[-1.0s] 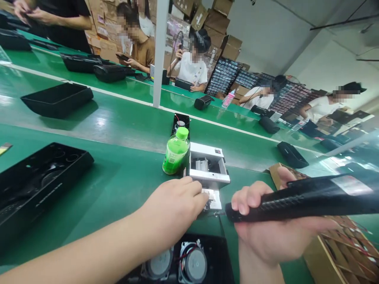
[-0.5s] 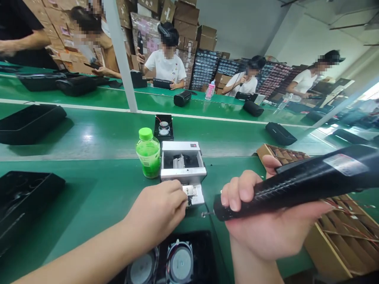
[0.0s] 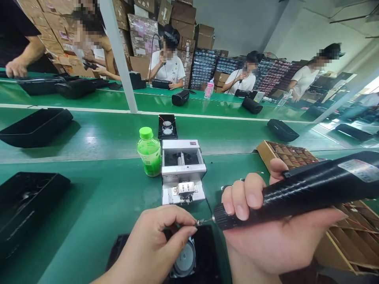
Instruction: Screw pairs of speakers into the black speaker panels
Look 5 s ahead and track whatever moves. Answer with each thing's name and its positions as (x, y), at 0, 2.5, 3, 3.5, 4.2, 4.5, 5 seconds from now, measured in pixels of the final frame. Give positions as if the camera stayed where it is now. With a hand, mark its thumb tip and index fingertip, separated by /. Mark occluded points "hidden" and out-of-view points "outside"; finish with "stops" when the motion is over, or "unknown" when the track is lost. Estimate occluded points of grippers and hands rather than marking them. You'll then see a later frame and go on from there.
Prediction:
black electric screwdriver: (299, 192) (155, 198) (197, 173) (243, 146) (271, 170) (280, 167) (274, 166)
right hand: (352, 198)/(274, 164) (152, 225)/(135, 195) unknown

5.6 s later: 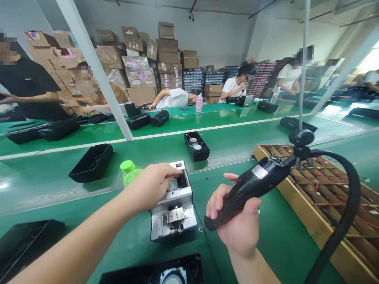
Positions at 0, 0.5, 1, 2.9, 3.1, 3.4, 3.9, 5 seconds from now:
black electric screwdriver: (249, 189) (257, 193) (287, 213) (241, 213) (244, 205) (247, 202) (252, 198) (250, 196)
black panel with two speakers: (155, 273) (155, 273) (155, 273) outside outside outside outside outside
left hand: (175, 178)/(184, 180) (178, 198)/(185, 205) (197, 265)/(206, 273) outside/(157, 282) outside outside outside outside
right hand: (263, 197)/(228, 177) (285, 201)/(238, 175) (330, 229)/(253, 188) (265, 208)/(226, 190) (263, 206)/(225, 188) (265, 203)/(226, 185) (270, 204)/(225, 185) (264, 202)/(225, 184)

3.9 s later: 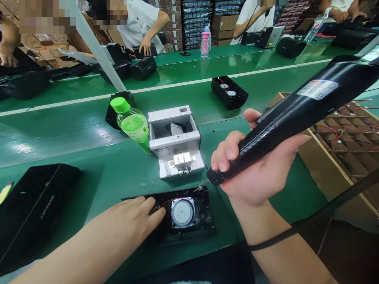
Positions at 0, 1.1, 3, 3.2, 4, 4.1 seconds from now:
black electric screwdriver: (290, 120) (286, 119) (260, 126) (238, 130) (171, 116) (182, 107)
black panel with two speakers: (170, 215) (170, 214) (165, 223) (166, 225) (177, 227) (178, 228)
left hand: (129, 219)/(160, 214) (123, 222)/(165, 210) (131, 228)/(165, 215) (136, 253)/(145, 199) (153, 262)/(160, 202) (152, 262)/(160, 203)
right hand: (326, 120)/(246, 114) (312, 120)/(245, 114) (306, 113)/(241, 106) unknown

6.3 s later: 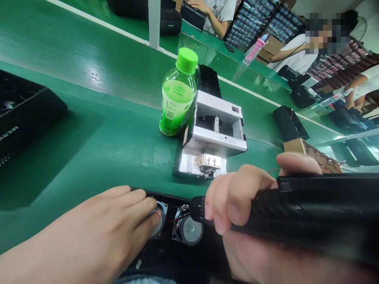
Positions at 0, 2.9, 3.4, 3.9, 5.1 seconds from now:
left hand: (150, 220)/(156, 225) (152, 227)/(160, 223) unknown

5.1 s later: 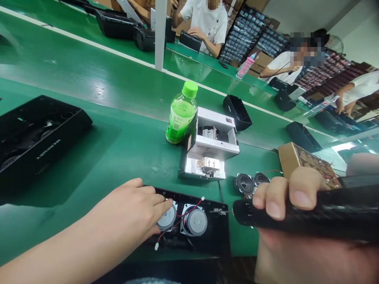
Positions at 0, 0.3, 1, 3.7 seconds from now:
left hand: (162, 221)/(170, 209) (163, 218)/(169, 211) (160, 222)/(169, 214) (159, 231)/(162, 220)

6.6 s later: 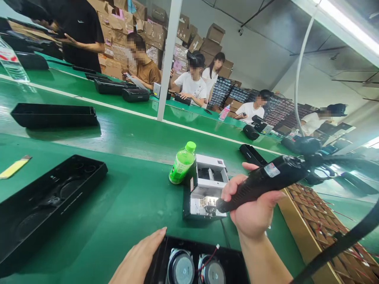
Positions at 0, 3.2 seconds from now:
black panel with two speakers: (197, 265) (187, 274)
left hand: (154, 255)/(167, 230) outside/(168, 232)

